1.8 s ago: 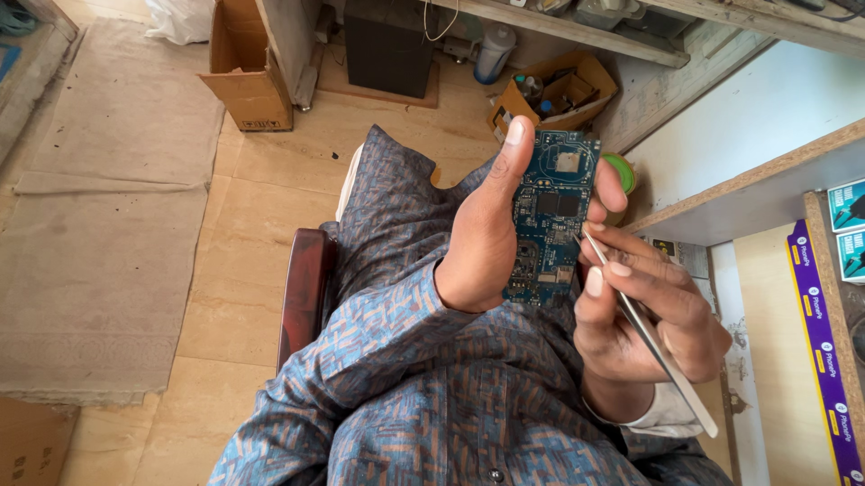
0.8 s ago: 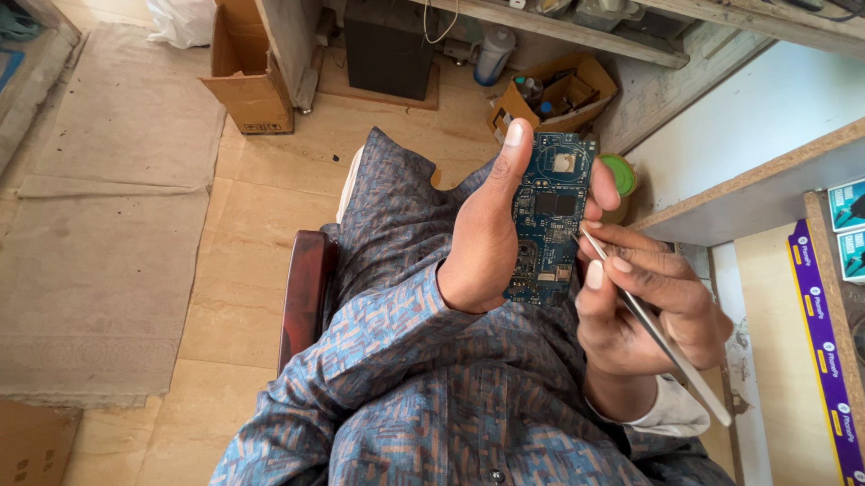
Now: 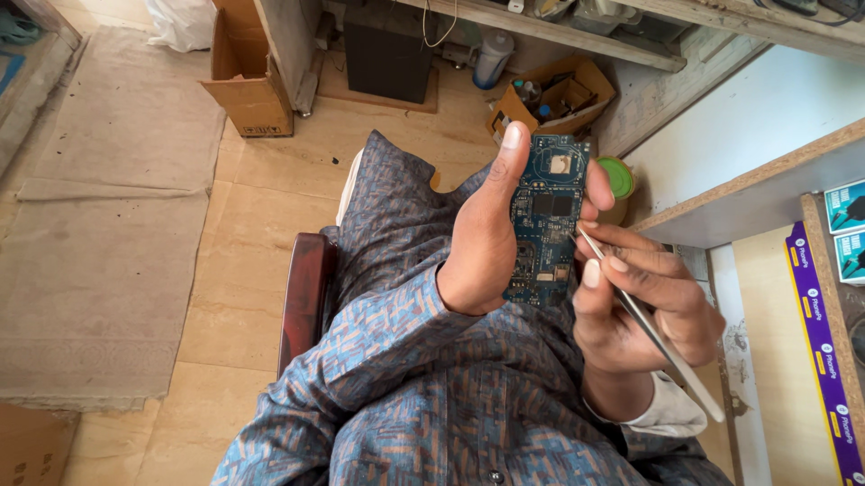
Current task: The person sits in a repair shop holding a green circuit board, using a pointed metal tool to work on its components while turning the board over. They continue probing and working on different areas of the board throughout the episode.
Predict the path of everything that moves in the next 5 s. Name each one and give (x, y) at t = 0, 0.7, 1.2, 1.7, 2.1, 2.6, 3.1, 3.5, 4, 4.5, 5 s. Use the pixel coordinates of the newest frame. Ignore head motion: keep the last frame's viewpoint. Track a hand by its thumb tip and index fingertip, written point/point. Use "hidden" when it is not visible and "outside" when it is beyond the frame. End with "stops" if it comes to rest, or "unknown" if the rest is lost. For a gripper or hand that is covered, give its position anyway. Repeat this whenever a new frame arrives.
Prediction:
blue-green circuit board: (546, 221) (588, 193) (609, 176) (624, 163) (594, 184) (564, 204) (573, 203) (519, 227) (474, 277) (460, 309) (500, 301)
metal tweezers: (649, 323) (673, 270) (676, 261) (679, 253) (681, 246) (660, 288) (664, 279) (582, 262) (566, 300) (558, 325) (588, 313)
left hand: (508, 123)/(592, 200) (557, 108)/(627, 172) unknown
right hand: (599, 260)/(616, 257) (641, 235)/(656, 226) unknown

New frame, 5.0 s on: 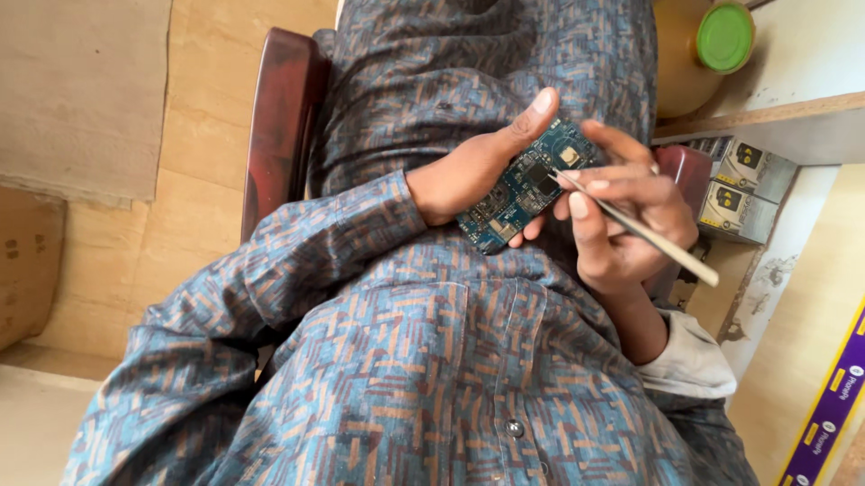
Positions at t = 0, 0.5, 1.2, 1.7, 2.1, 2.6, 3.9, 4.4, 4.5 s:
blue-green circuit board: (527, 186) (526, 188) (527, 212) (526, 216) (523, 217) (524, 216) (520, 167) (518, 176) (519, 176)
metal tweezers: (632, 227) (655, 237) (628, 266) (625, 266) (622, 267) (618, 264) (613, 215) (606, 224) (606, 224)
left hand: (546, 92)/(560, 199) (521, 211)/(546, 204) (515, 245)/(533, 234) (507, 246)/(526, 235) (500, 241)/(532, 234) (504, 236)/(536, 230) (505, 190)/(511, 189) (498, 190)/(500, 176) (499, 191)/(502, 192)
right hand: (583, 190)/(601, 184) (600, 198)/(619, 196) (571, 234)/(587, 229) (561, 234)/(579, 233) (556, 236)/(573, 236) (548, 238)/(564, 236) (548, 187)/(564, 186) (542, 194)/(557, 196) (542, 193)/(557, 196)

